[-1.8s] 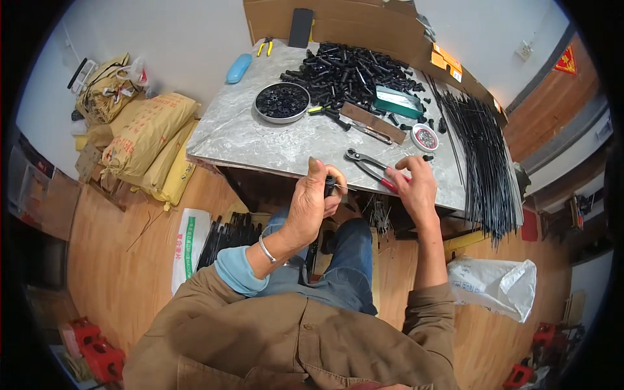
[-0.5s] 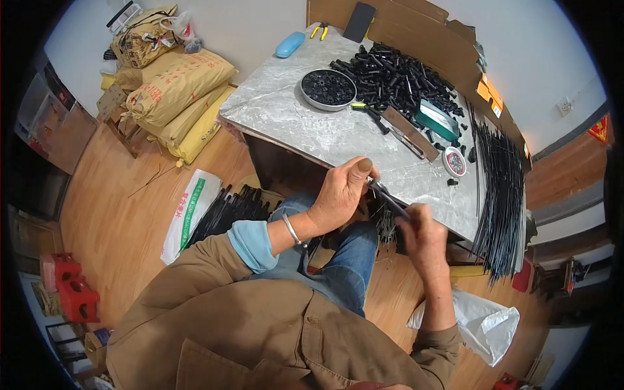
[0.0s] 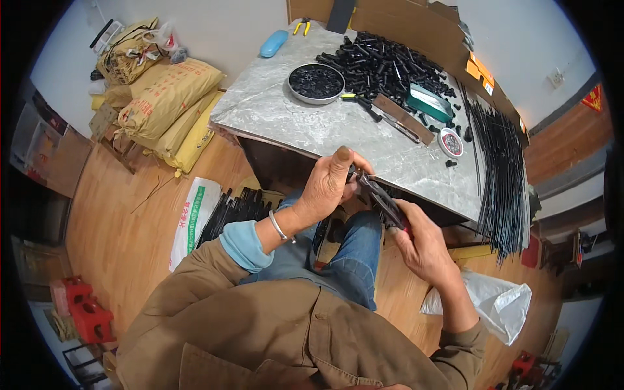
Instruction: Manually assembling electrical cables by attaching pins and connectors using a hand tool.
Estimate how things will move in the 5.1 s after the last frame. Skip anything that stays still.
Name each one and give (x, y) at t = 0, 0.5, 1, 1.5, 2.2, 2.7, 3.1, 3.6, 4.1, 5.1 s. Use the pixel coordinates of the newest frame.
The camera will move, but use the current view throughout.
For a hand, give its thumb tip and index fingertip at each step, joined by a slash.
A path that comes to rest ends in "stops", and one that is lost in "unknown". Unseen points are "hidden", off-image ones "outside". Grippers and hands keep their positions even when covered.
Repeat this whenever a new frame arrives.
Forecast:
red-handled pincers: (383, 202) (390, 207) (393, 210) (384, 228) (400, 187) (444, 131) (456, 129) (412, 157) (377, 157) (367, 169)
black rib assembly with plastic hub: (320, 234) (302, 247) (294, 247) (294, 249) (314, 227) (339, 205) (340, 200) (344, 166) (327, 180) (317, 180)
left hand: (347, 149)/(367, 182) (349, 157)/(361, 188) (346, 153)/(356, 185) (347, 148)/(358, 192) (338, 139)/(362, 173) (347, 129)/(369, 172) (343, 123)/(369, 165) (346, 157)/(364, 155) (323, 177)/(337, 161) (303, 168)/(331, 166)
right hand: (389, 240)/(392, 234) (393, 239)/(398, 230) (392, 233)/(389, 217) (377, 238)/(359, 234) (410, 193)/(408, 185) (449, 138)/(453, 138) (456, 134)/(461, 136) (394, 147)/(386, 160) (343, 152)/(342, 161) (330, 170)/(325, 180)

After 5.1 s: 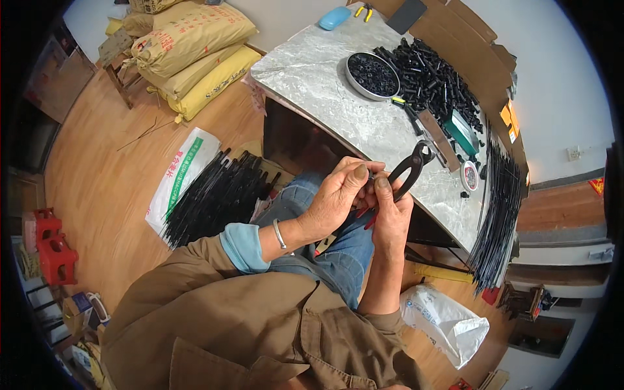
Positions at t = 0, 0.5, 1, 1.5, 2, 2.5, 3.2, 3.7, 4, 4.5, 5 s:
red-handled pincers: (402, 180) (402, 178) (399, 185) (385, 230) (390, 220) (404, 243) (424, 183) (439, 194) stops
black rib assembly with plastic hub: (370, 182) (369, 181) (366, 187) (366, 190) (373, 201) (379, 207) (278, 67) (229, 182) hidden hidden hidden
bunch of thin black ribs: hidden hidden hidden hidden hidden hidden hidden hidden (499, 195) (515, 187) (504, 191)
left hand: (364, 167)/(383, 171) (367, 168)/(383, 170) (366, 160)/(383, 168) (372, 149)/(381, 192) (383, 167)/(377, 200) (389, 178)/(380, 206) outside (231, 164)/(227, 162) (231, 182)/(221, 170) (260, 183)/(257, 179) (238, 192)/(235, 191)
right hand: (382, 176)/(372, 183) (383, 174)/(373, 182) (378, 180)/(373, 176) (377, 244)/(364, 228) (385, 235)/(387, 235) (390, 250)/(389, 254) (417, 194)/(433, 195) (482, 195)/(489, 197) (489, 201)/(496, 208) (510, 194)/(514, 200) (498, 201)/(500, 206)

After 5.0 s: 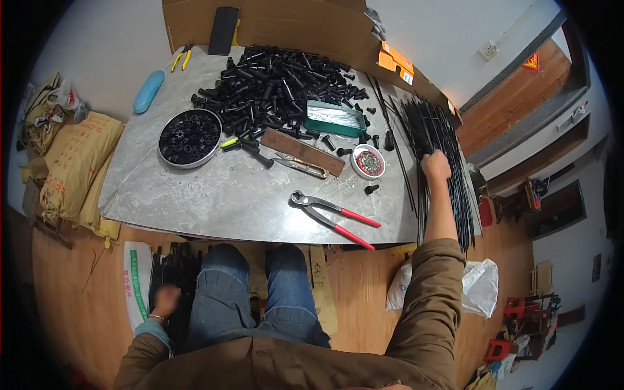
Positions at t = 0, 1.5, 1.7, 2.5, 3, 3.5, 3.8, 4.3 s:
red-handled pincers: (332, 216) (332, 216) (332, 216) (327, 205) (372, 211) stops
bunch of thin black ribs: (429, 141) outside (277, 66) (270, 141) (305, 209) (286, 208) (295, 201) (282, 219)
left hand: (178, 290)/(176, 290) outside/(392, 24) (308, 58)/(309, 83) (296, 93)/(308, 91) (332, 229)/(348, 221) (290, 225)/(300, 224) (300, 231)/(309, 223) (314, 183)/(327, 178)
right hand: (427, 156)/(433, 159) (273, 143)/(266, 157) (256, 179)/(256, 184) (334, 220)/(341, 199) (299, 208)/(293, 167) (334, 162)/(325, 126) (321, 121)/(301, 114) (284, 211)/(278, 179)

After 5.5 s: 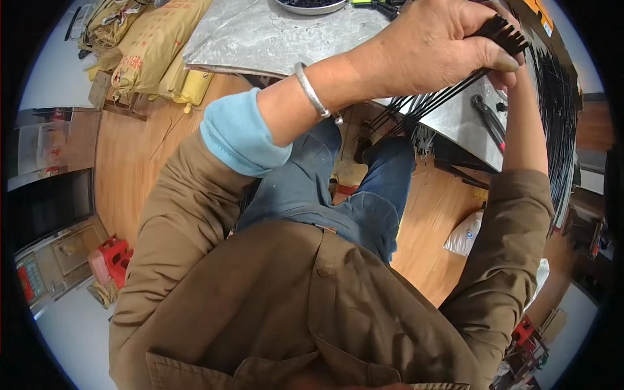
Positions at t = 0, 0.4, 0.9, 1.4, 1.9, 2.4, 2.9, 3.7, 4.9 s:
bunch of thin black ribs: (450, 86) (442, 98) (443, 92) (452, 84) (446, 84) (434, 91) (439, 91) (434, 91) (447, 91)
single thin black rib: hidden hidden hidden (543, 136) (580, 139) (600, 130) (575, 57) (437, 107) hidden
left hand: (511, 55)/(521, 64) (511, 60)/(521, 71) (507, 61)/(515, 72) (506, 54)/(514, 58) (500, 61)/(508, 63) (494, 52)/(500, 55) (497, 55)/(503, 59) (496, 50)/(502, 50) (503, 55)/(507, 57)
right hand: (480, 19)/(482, 14) (484, 22)/(485, 21) (521, 54)/(523, 57) (542, 116)/(547, 120) (578, 133)/(574, 130) unknown

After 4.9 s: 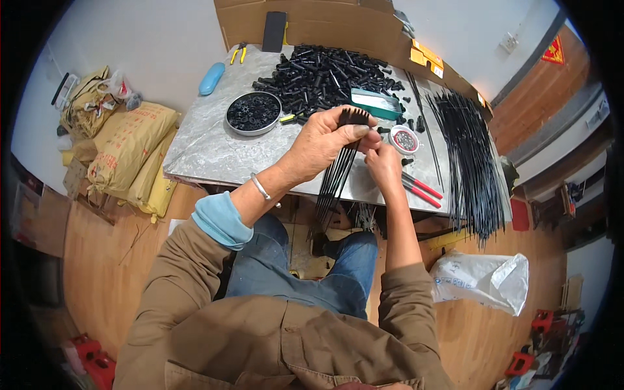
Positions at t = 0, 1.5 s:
bunch of thin black ribs: (339, 166) (355, 156)
left hand: (366, 127)/(373, 126) (371, 150)/(380, 147)
right hand: (369, 148)/(370, 148) (370, 100)/(371, 99)

